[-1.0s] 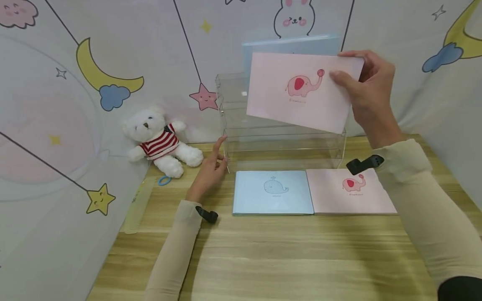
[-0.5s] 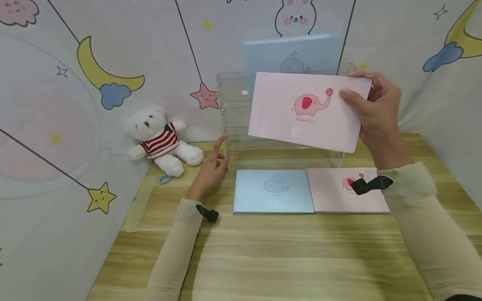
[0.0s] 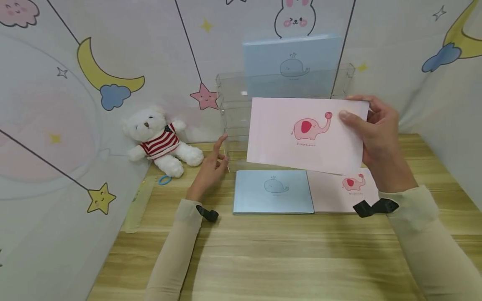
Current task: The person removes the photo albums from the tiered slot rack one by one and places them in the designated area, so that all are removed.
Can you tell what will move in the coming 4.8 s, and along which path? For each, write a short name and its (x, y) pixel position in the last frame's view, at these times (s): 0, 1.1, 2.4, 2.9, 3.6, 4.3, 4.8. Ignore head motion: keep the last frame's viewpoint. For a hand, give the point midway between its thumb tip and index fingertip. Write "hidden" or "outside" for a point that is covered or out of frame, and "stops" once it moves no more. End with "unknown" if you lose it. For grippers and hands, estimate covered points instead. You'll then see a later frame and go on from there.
pink elephant photo album: (307, 135) (299, 183) (287, 226) (285, 234) (277, 241) stops
right hand: (337, 107) (324, 151) (305, 193) (300, 202) (291, 210) (294, 214) (296, 216)

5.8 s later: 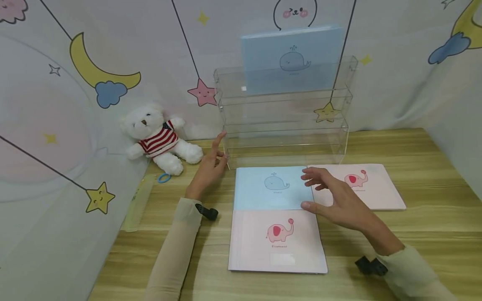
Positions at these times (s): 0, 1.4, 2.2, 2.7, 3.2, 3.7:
right hand: (297, 187) (318, 115) (322, 81) (327, 60) (323, 45) (319, 43)

